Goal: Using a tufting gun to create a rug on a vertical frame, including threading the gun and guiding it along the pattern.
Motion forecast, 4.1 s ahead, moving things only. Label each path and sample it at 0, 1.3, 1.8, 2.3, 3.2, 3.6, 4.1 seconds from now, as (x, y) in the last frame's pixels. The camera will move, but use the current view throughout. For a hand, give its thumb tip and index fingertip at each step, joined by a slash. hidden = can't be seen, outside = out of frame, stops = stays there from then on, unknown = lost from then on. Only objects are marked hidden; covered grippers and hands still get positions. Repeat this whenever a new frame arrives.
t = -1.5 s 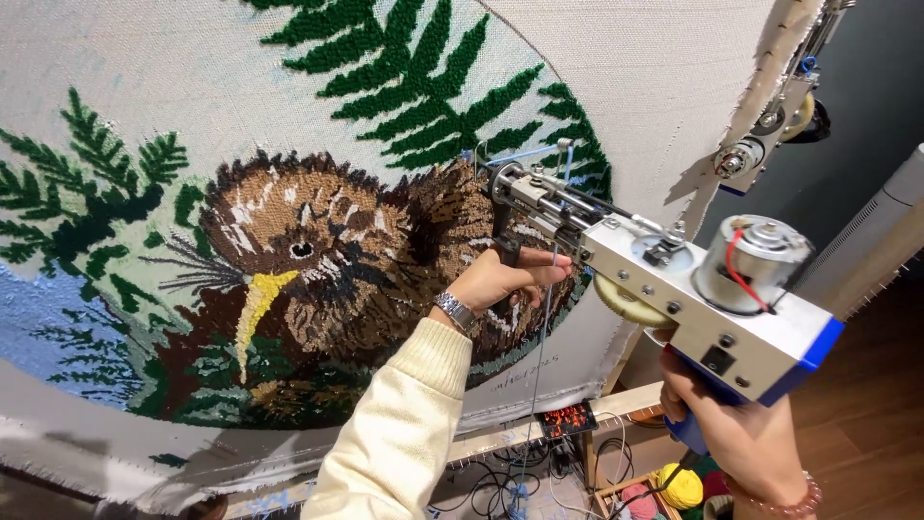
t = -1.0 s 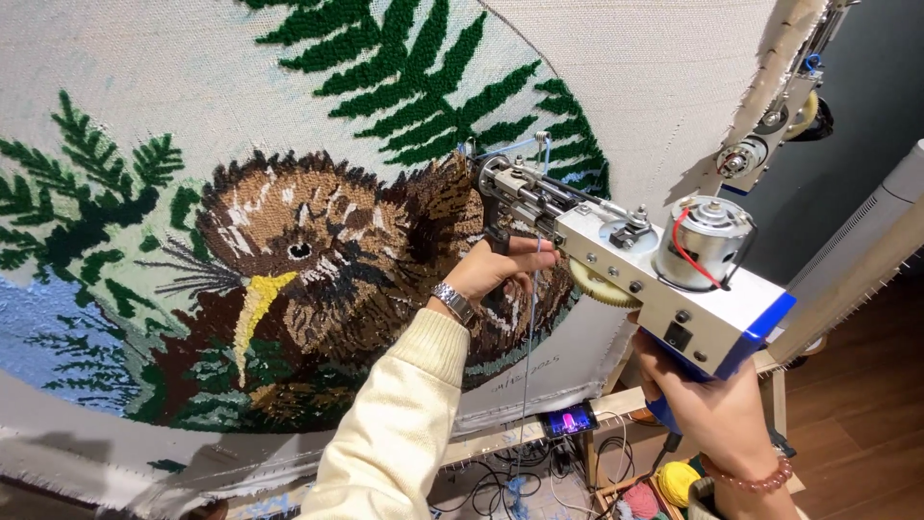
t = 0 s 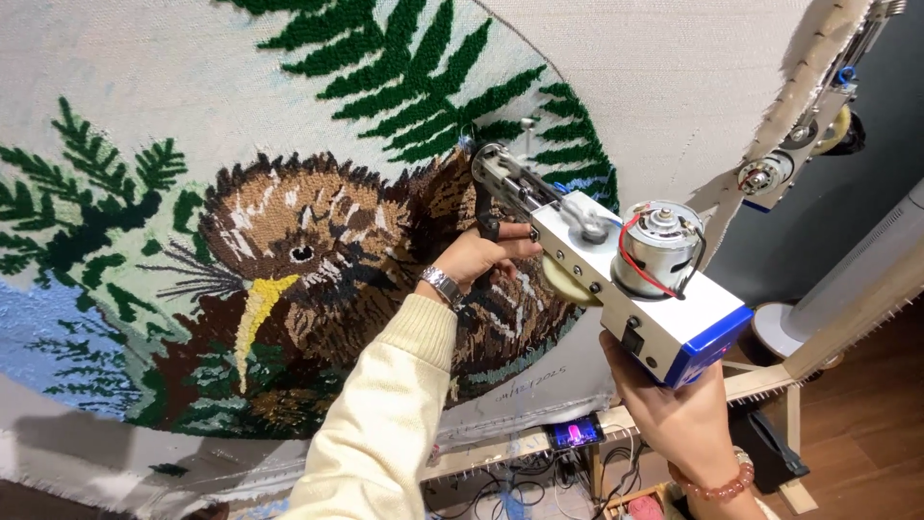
white and blue tufting gun: (606, 260) (679, 388) (503, 456) (409, 488) outside outside outside
left hand: (535, 251)/(535, 231) (551, 352)/(548, 369) (336, 415)/(338, 441) unknown
right hand: (603, 365)/(610, 324) (752, 499)/(717, 467) outside outside outside outside outside

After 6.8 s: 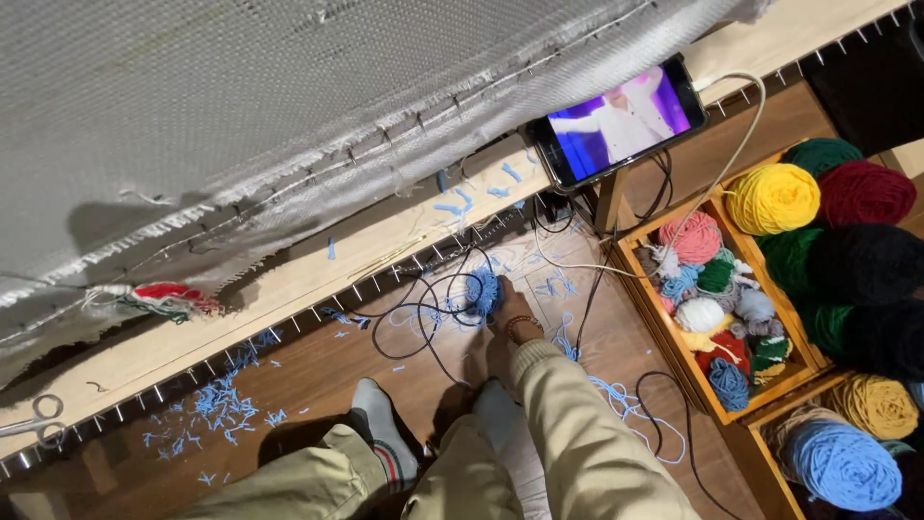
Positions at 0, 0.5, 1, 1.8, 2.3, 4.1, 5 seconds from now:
loose bundle of light blue yarn: (482, 293) (495, 292) (531, 368) hidden hidden outside hidden
right hand: (489, 317)/(496, 282) (495, 294)/(494, 292) (518, 310)/(524, 301) outside outside unknown

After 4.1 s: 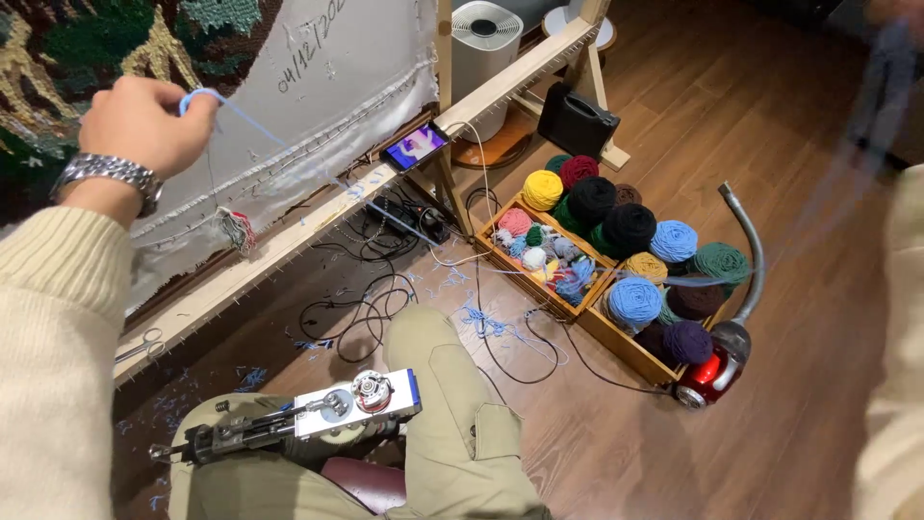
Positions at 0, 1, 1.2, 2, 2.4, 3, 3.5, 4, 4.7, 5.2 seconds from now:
loose bundle of light blue yarn: (577, 274) (498, 324) (480, 323) (452, 313) (288, 287) (452, 362) (448, 374) (438, 378) (431, 386) (439, 381)
left hand: (207, 99)/(178, 144) (332, 115)/(325, 96) (347, 177)/(340, 150) (217, 147)/(214, 149) (232, 207)/(229, 204) (175, 427)/(189, 423) (203, 434)/(214, 413) (120, 443)/(155, 416) (160, 476)/(169, 457) (169, 467)/(158, 448)

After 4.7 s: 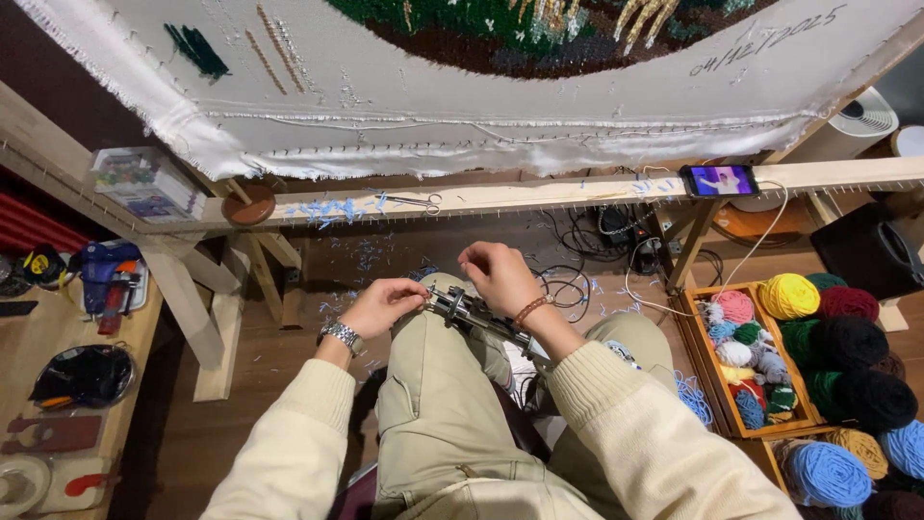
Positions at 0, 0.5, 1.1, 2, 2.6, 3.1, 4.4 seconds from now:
left hand: (422, 300)/(431, 292) (425, 299)/(424, 281) (444, 285)/(450, 274) (449, 283)/(456, 272) (454, 284)/(448, 271) (417, 292)/(430, 276) (389, 276)/(390, 266)
right hand: (466, 266)/(460, 264) (440, 290)/(443, 291) (458, 271)/(453, 272) (461, 277)/(451, 279) (462, 272)/(451, 269) (452, 279)/(444, 278) (441, 257)/(440, 242)

